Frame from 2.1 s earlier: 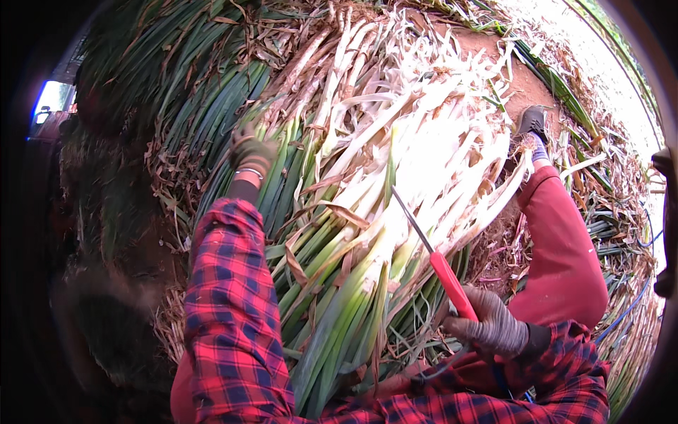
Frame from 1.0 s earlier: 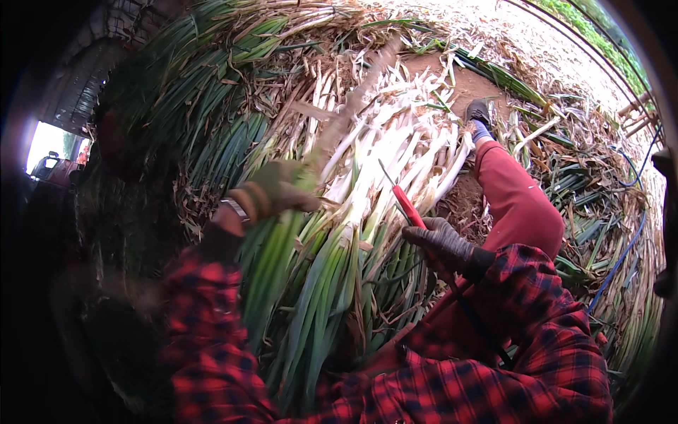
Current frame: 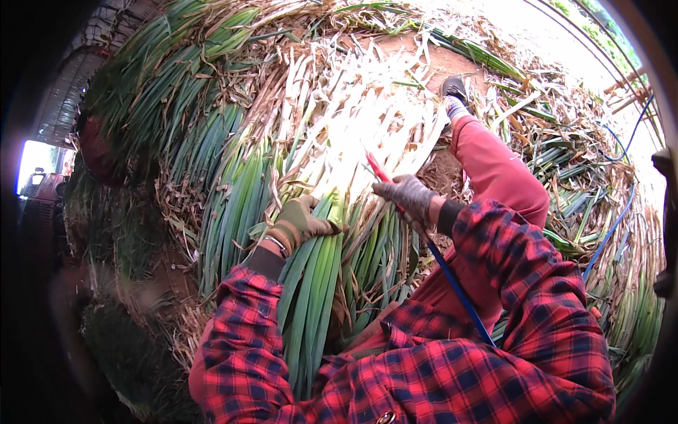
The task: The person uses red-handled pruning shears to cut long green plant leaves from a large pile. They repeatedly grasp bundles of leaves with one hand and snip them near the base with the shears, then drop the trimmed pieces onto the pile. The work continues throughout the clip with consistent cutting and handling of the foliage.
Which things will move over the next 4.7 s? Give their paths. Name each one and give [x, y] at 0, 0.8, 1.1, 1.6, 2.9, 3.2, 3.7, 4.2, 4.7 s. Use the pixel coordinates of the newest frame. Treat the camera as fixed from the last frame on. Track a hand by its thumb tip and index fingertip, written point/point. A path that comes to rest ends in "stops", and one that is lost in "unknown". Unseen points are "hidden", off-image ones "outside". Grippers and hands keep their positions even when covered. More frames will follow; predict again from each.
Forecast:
red-handled air gun with blue hose: [381, 175] [383, 127] [395, 163] [373, 195] [387, 238] [384, 210] [388, 160] [390, 118] [406, 149]
bunch of green onions: [331, 212] [327, 207] [322, 207] [324, 194] hidden hidden hidden hidden hidden
bunch of green onions: hidden hidden hidden [260, 149] [318, 221] [325, 220] [329, 219] [328, 214] [314, 212]
left hand: [341, 228]/[319, 211] [337, 229]/[325, 211] [330, 209]/[322, 206] [269, 159]/[253, 148] [339, 235]/[309, 207] [339, 237]/[311, 216] [339, 237]/[312, 213] [340, 241]/[310, 213] [333, 205]/[307, 207]
right hand: [375, 186]/[387, 196] [377, 135]/[388, 147] [392, 174]/[401, 188] [373, 218]/[373, 216] [389, 264]/[392, 265] [382, 233]/[387, 237] [378, 169]/[390, 182] [381, 127]/[392, 139] [399, 159]/[410, 173]

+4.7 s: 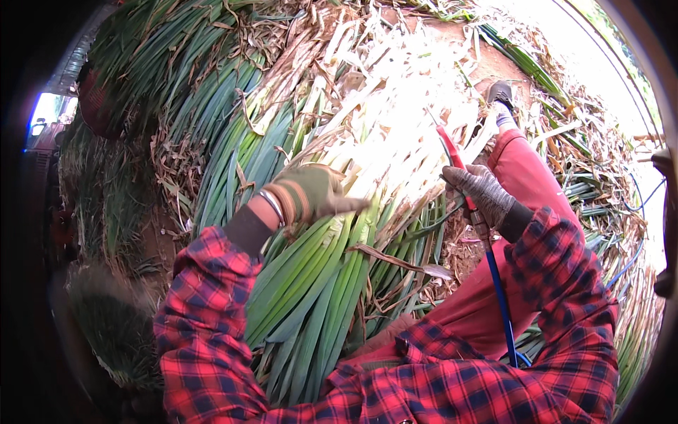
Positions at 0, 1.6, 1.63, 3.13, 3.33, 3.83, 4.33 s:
red-handled air gun with blue hose: [453, 156] [421, 153] [427, 151] [423, 169] [424, 141] [416, 95] [419, 229]
bunch of green onions: hidden [242, 41] [247, 29] [334, 205] [335, 205] [337, 204] [351, 216]
left hand: [361, 206]/[326, 201] [257, 59]/[255, 51] [254, 43]/[253, 34] [342, 212]/[332, 203] [343, 213]/[333, 200] [344, 217]/[336, 205] [351, 222]/[329, 187]
right hand: [445, 167]/[450, 183] [422, 177]/[422, 189] [424, 175]/[425, 188] [416, 190]/[422, 202] [413, 151]/[423, 167] [405, 103]/[417, 119] [415, 256]/[419, 258]

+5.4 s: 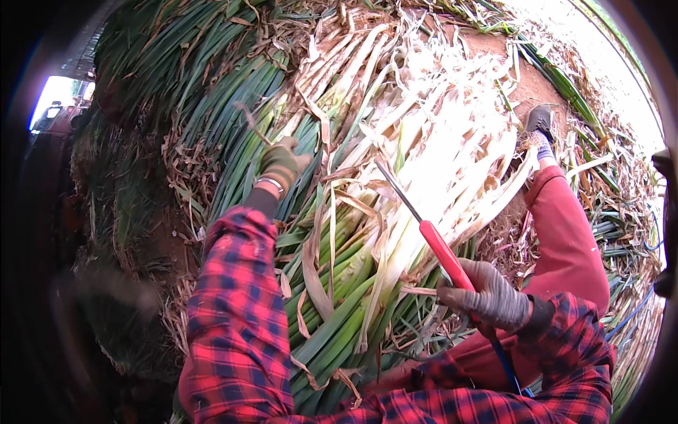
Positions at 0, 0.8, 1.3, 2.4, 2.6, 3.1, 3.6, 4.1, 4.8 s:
red-handled air gun with blue hose: [446, 257] [460, 243] [483, 226] [487, 245] [488, 200] [491, 157] [503, 185] [510, 210] [506, 207]
bunch of green onions: [307, 132] [318, 136] [279, 156] [419, 319] [423, 317] [417, 339] [420, 347] [409, 284] [409, 284]
bunch of green onions: hidden hidden hidden hidden hidden hidden [250, 204] [277, 143] [295, 150]
left hand: [308, 156]/[295, 141] [317, 157]/[299, 132] [279, 189]/[258, 152] [406, 325]/[383, 290] [403, 323]/[382, 290] [415, 333]/[386, 290] [417, 335]/[392, 293] [290, 155]/[273, 145] [291, 169]/[280, 154]
right hand: [443, 294]/[439, 289] [453, 286]/[445, 272] [470, 256]/[467, 263] [472, 266]/[471, 277] [475, 215]/[475, 233] [490, 162]/[485, 173] [498, 197]/[497, 216] [506, 236]/[495, 250] [491, 231]/[486, 242]

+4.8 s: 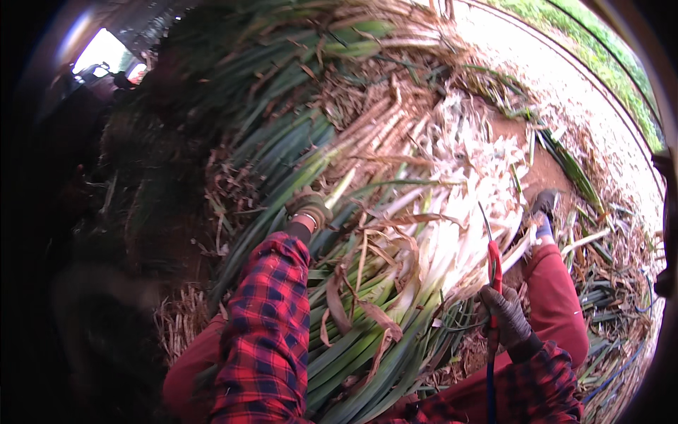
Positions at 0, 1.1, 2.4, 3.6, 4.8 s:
red-handled air gun with blue hose: [495, 269] [439, 381] [493, 257] [456, 305] [449, 312]
bunch of green onions: [326, 204] [392, 337] [392, 326] [400, 324] [400, 324]
bunch of green onions: hidden hidden hidden [305, 178] [326, 204]
left hand: [318, 218]/[310, 203] [410, 345]/[394, 309] [402, 336]/[386, 317] [311, 198]/[293, 177] [326, 219]/[316, 211]
right hand: [481, 287]/[476, 297] [436, 403]/[431, 396] [480, 259]/[479, 274] [447, 335]/[444, 334] [445, 341]/[438, 340]

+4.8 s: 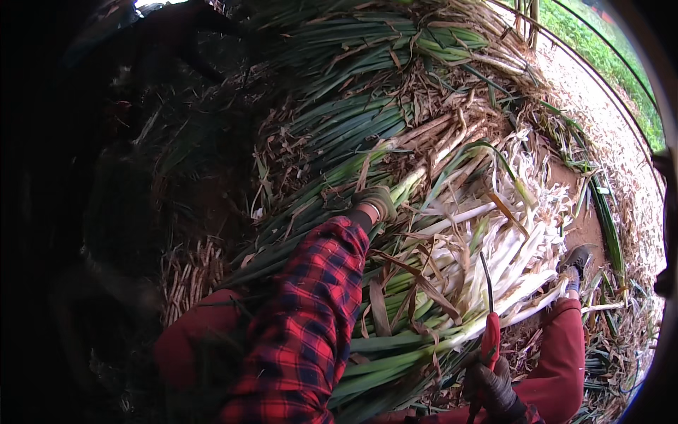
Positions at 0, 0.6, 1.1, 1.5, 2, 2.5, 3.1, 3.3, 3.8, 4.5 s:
red-handled air gun with blue hose: [490, 341] [508, 341] [498, 347] [511, 327] [543, 270] [477, 350] [539, 274] [555, 261] [522, 334] [504, 327]
bunch of green onions: [394, 195] [448, 234] [438, 276] [431, 255] [435, 267] [439, 274] [438, 273] [445, 273] [462, 280] [459, 253]
bunch of green onions: hidden hidden hidden hidden hidden hidden hidden hidden [408, 189] [383, 178]
left hand: [390, 210]/[381, 198] [441, 257]/[444, 237] [447, 295]/[443, 284] [432, 275]/[420, 256] [439, 286]/[430, 269] [445, 288]/[441, 279] [439, 286]/[438, 280] [448, 292]/[430, 274] [456, 273]/[444, 265] [390, 202]/[376, 169]
right hand: [480, 369]/[468, 365] [496, 355]/[487, 362] [482, 362]/[473, 366] [497, 342]/[487, 347] [537, 268]/[529, 283] [468, 365]/[462, 367] [528, 273]/[523, 292] [544, 262]/[535, 278] [510, 352]/[500, 361] [490, 350]/[482, 351]

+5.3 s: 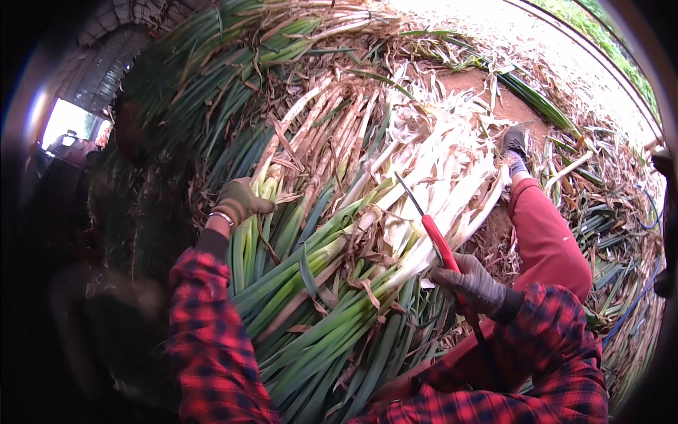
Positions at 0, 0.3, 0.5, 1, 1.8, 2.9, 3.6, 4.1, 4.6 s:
red-handled air gun with blue hose: [440, 244] [448, 241] [478, 239] [451, 252] [476, 169] [448, 203] [440, 267] [446, 238] [443, 238]
bunch of green onions: [256, 193] [253, 201] [344, 247] [353, 255] [360, 255] [365, 255] [356, 243] [320, 230] [320, 230]
bunch of green onions: hidden hidden hidden hidden hidden hidden hidden [305, 216] [281, 208]
left hand: [269, 210]/[252, 192] [274, 221]/[267, 195] [357, 255]/[336, 240] [368, 262]/[341, 239] [368, 266]/[351, 242] [374, 263]/[358, 226] [372, 270]/[344, 235] [326, 228]/[313, 226] [299, 223]/[276, 210]
right hand: [434, 274]/[434, 279] [445, 269]/[445, 277] [465, 263]/[462, 274] [441, 277]/[441, 285] [462, 169]/[467, 189] [438, 214]/[445, 232] [439, 288]/[443, 295] [444, 263]/[445, 275] [437, 263]/[439, 271]

